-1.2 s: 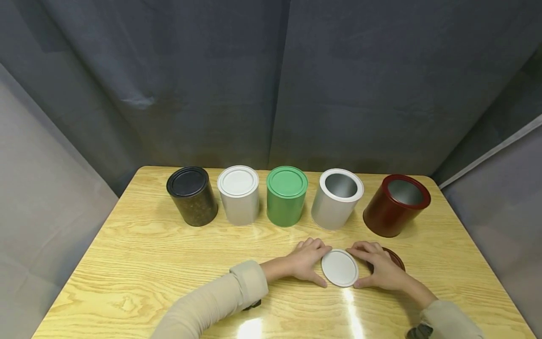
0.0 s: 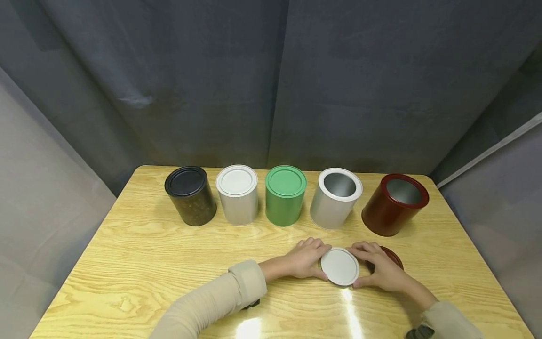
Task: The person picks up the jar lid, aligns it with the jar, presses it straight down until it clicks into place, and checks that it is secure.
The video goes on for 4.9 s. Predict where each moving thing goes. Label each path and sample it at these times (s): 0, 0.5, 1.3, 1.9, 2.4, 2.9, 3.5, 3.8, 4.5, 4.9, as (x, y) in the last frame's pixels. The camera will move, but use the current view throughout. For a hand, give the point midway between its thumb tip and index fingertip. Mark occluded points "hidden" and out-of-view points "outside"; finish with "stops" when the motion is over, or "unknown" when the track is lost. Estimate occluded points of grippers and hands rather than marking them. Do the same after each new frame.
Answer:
white round lid: (340, 266) (342, 263) (344, 262) (345, 259) (346, 253) (347, 247) (347, 236) (349, 230) (351, 211) (352, 204)
left hand: (337, 259) (338, 256) (339, 255) (339, 251) (340, 246) (341, 240) (339, 230) (340, 226) (342, 208) (342, 200)
right hand: (353, 264) (357, 261) (359, 259) (361, 256) (363, 252) (365, 245) (366, 236) (367, 230) (369, 213) (369, 205)

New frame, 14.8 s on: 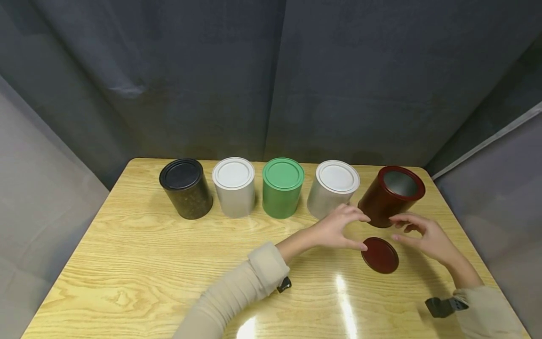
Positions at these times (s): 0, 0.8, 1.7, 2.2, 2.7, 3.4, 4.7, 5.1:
dark red round lid: (380, 255) (380, 255) (380, 255) (380, 255) (380, 255) (380, 255) (388, 247) (390, 245)
left hand: (373, 233) (379, 239) (375, 244) (373, 250) (374, 252) (375, 249) (382, 240) (383, 238)
right hand: (396, 226) (400, 243) (395, 251) (394, 251) (391, 253) (391, 254) (400, 244) (403, 242)

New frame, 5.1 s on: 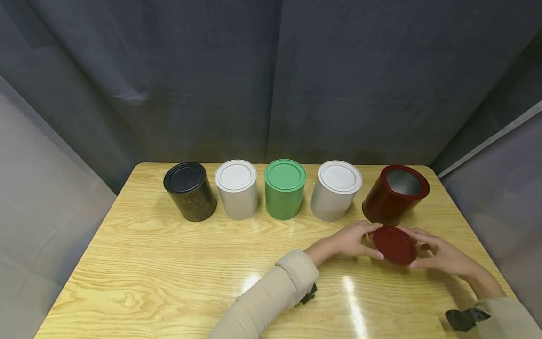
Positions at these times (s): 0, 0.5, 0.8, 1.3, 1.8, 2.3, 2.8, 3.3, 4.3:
dark red round lid: (395, 245) (400, 238) (403, 235) (409, 228) (415, 219) (419, 206) (420, 189) (415, 181) (412, 179)
left hand: (387, 238) (393, 232) (394, 229) (398, 222) (403, 214) (409, 203) (410, 189) (407, 180) (403, 177)
right hand: (408, 242) (413, 236) (416, 234) (423, 227) (429, 219) (433, 207) (435, 190) (429, 181) (423, 179)

